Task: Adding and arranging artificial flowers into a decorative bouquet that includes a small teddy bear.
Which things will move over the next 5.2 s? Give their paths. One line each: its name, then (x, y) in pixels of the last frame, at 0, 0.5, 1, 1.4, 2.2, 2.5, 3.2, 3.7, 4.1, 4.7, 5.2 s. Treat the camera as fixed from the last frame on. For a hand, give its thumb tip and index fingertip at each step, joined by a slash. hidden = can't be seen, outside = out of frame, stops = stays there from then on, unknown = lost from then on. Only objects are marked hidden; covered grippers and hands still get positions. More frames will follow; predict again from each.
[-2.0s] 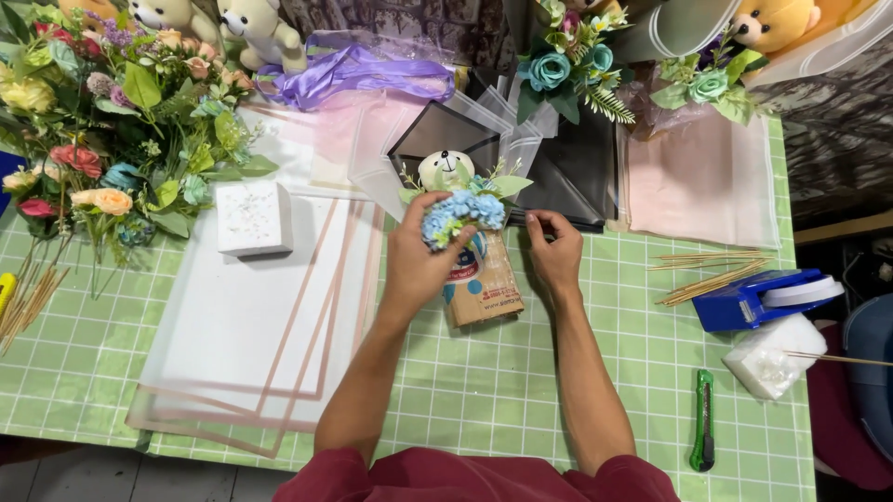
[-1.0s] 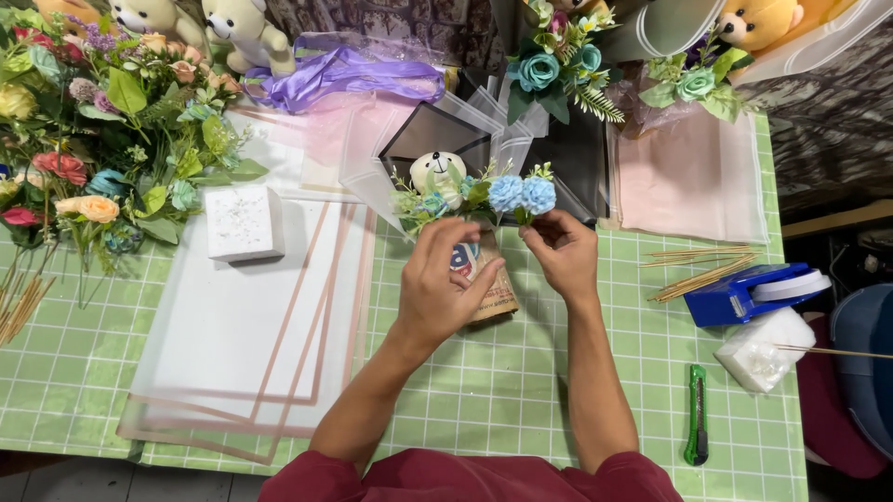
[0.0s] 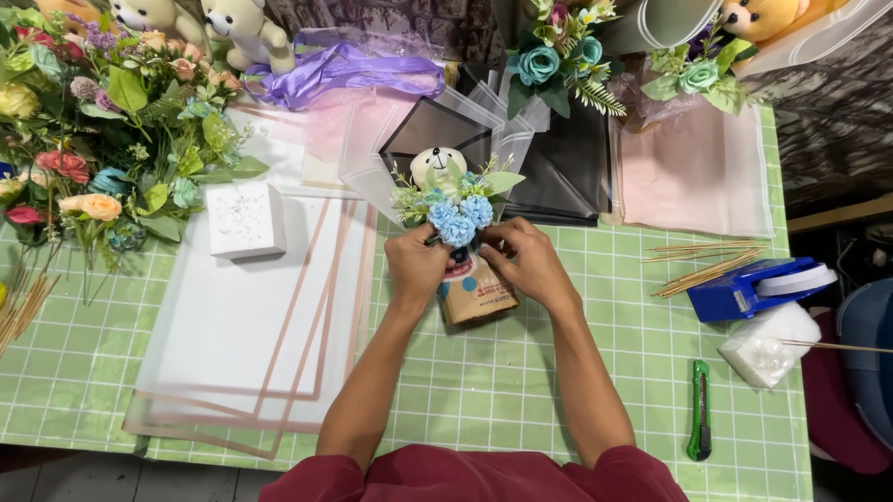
left hand: (448, 236)/(452, 232) (444, 234)/(444, 239) (441, 244)/(438, 242) (440, 250)/(438, 250) (438, 239)/(434, 247) (441, 228)/(436, 246) (441, 236)/(435, 247) (436, 244)/(431, 248) (437, 245)/(434, 251) (429, 245)/(424, 239) (446, 267)/(422, 253)
right hand: (484, 250)/(483, 232) (482, 253)/(477, 235) (481, 254)/(479, 238) (482, 255)/(479, 239) (481, 257)/(480, 238) (481, 257)/(477, 236) (479, 255)/(473, 234) (459, 255)/(472, 255) (458, 255)/(471, 253) (469, 264)/(471, 245) (498, 261)/(500, 253)

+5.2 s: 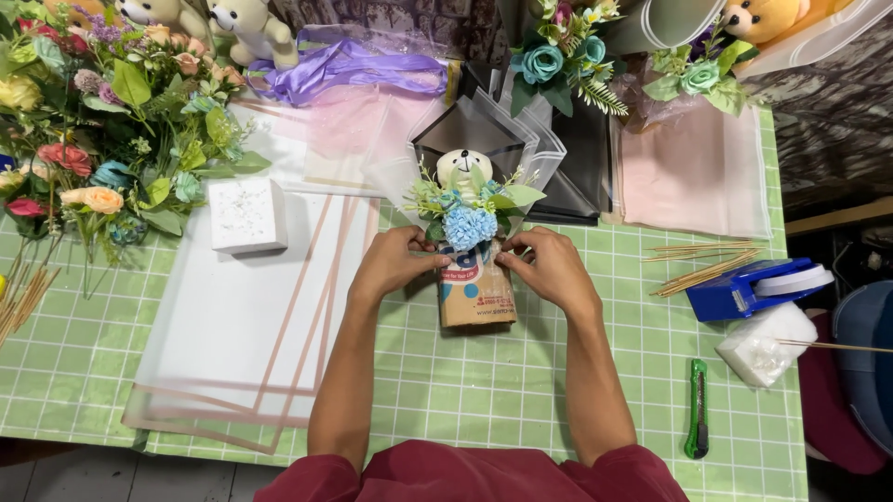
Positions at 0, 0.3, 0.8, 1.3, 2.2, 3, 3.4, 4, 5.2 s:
left hand: (450, 263)/(426, 248) (455, 256)/(453, 253) (454, 241)/(452, 246) (455, 258)/(447, 258) (443, 248)/(444, 252) (446, 250)/(447, 251) (455, 246)/(457, 242) (429, 253)/(412, 240) (476, 261)/(445, 234)
right hand: (502, 257)/(504, 249) (482, 253)/(486, 258) (482, 244)/(488, 249) (484, 245)/(491, 248) (480, 249)/(487, 256) (482, 249)/(485, 253) (484, 248)/(488, 252) (517, 247)/(517, 242) (507, 254)/(512, 238)

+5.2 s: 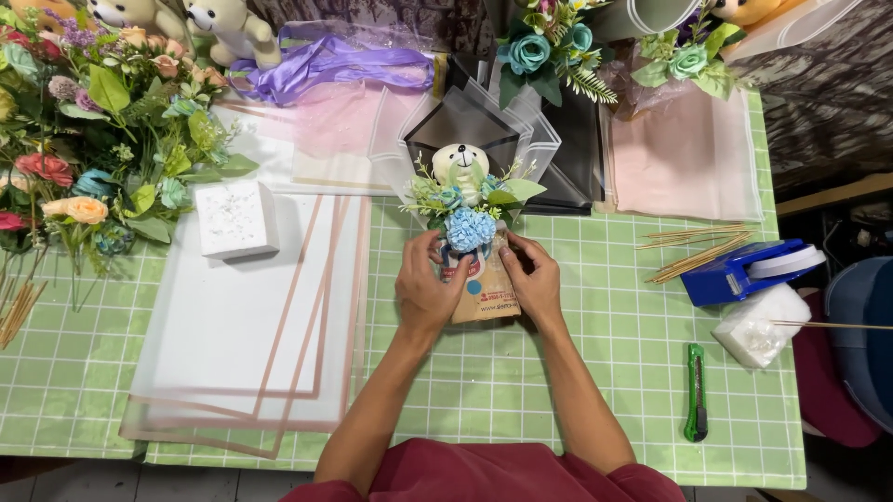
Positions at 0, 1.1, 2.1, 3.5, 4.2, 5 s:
left hand: (471, 258)/(439, 232) (465, 222)/(457, 208) (449, 234)/(453, 218) (443, 229)/(460, 200) (457, 230)/(458, 200) (471, 242)/(475, 215)
right hand: (502, 249)/(506, 233) (499, 253)/(509, 236) (483, 227)/(472, 213) (485, 231)/(472, 221) (491, 226)/(485, 200) (487, 222)/(477, 213)

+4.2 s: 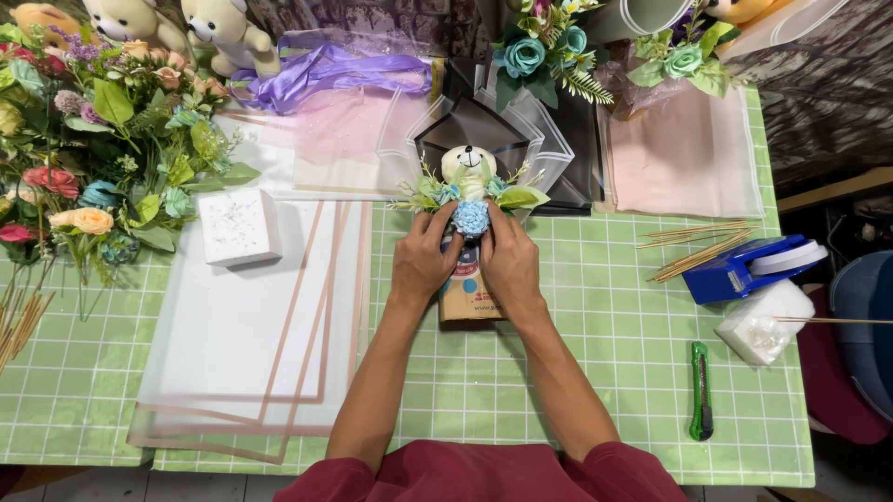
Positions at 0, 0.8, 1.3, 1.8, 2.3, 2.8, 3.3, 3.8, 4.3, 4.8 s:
left hand: (457, 232)/(457, 202) (471, 244)/(474, 217) (475, 221)/(467, 217) (465, 221)/(452, 221) (465, 225)/(448, 230) (473, 240)/(477, 233) (471, 218)/(465, 212) (473, 216)/(474, 211) (473, 226)/(482, 207) (431, 220)/(452, 199)
right hand: (490, 228)/(484, 201) (486, 224)/(475, 215) (492, 233)/(483, 200) (488, 231)/(479, 200) (489, 227)/(489, 212) (492, 238)/(480, 218) (492, 229)/(492, 203) (498, 223)/(504, 216) (497, 223)/(500, 212) (468, 249)/(472, 216)

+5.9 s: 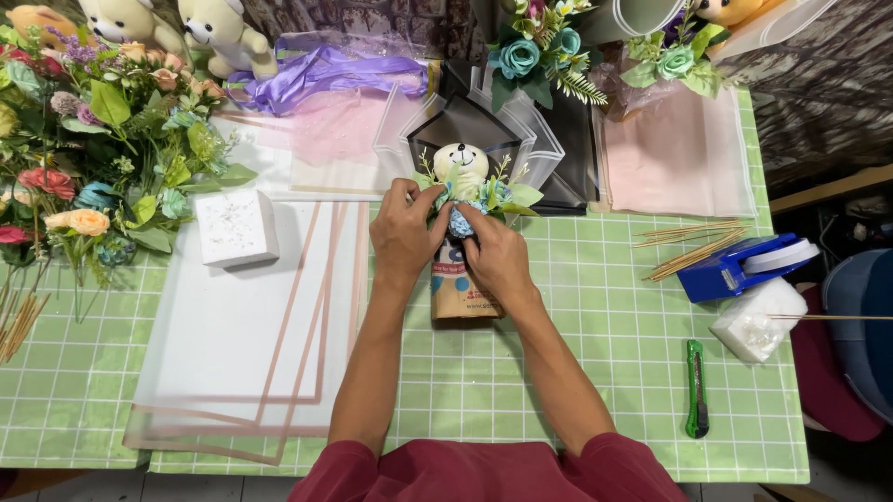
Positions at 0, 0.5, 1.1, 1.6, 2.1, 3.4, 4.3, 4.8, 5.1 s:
blue artificial flower sprig: (465, 219) (456, 218) (446, 221) (451, 215) (452, 222) (453, 225) (454, 210) (465, 211) (465, 211)
left hand: (447, 200)/(439, 194) (437, 210)/(427, 206) (435, 210)/(427, 210) (433, 210)/(426, 210) (435, 212)/(427, 209) (439, 215)/(427, 201) (450, 207)/(428, 214) (412, 257)/(411, 249) (433, 254)/(425, 242)
right hand: (468, 235)/(457, 206) (468, 231)/(468, 204) (462, 231)/(456, 208) (452, 230)/(457, 234) (441, 240)/(454, 222) (465, 244)/(485, 221) (454, 247)/(454, 213) (505, 249)/(510, 249) (490, 244)/(499, 245)

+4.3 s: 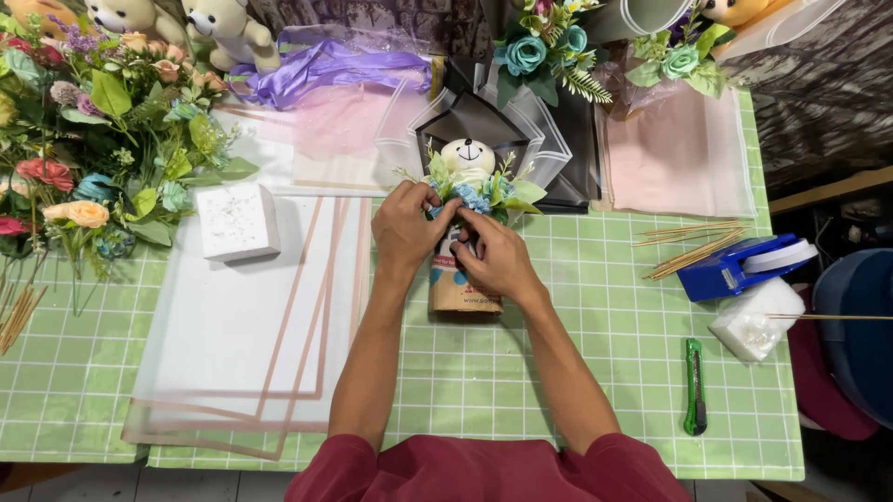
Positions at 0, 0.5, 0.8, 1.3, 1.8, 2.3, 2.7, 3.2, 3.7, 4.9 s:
teddy bear bouquet with cardboard base: (466, 197) (467, 198) (468, 198) (473, 198) (478, 194) (478, 192) (479, 193) (461, 203) (434, 169) (467, 177)
left hand: (455, 203)/(433, 209) (416, 253)/(414, 245) (437, 250)/(428, 238) (463, 259)/(445, 247) (464, 251)/(444, 233) (460, 245)/(441, 230) (459, 245)/(452, 233) (447, 260)/(433, 243) (432, 227)/(421, 218) (331, 105)/(333, 88)
right hand: (458, 243)/(459, 209) (509, 246)/(514, 246) (494, 240)/(502, 242) (503, 237)/(510, 227) (507, 237)/(515, 226) (506, 238)/(517, 225) (503, 238)/(512, 230) (492, 251)/(499, 236) (476, 228)/(479, 194) (578, 192)/(572, 189)

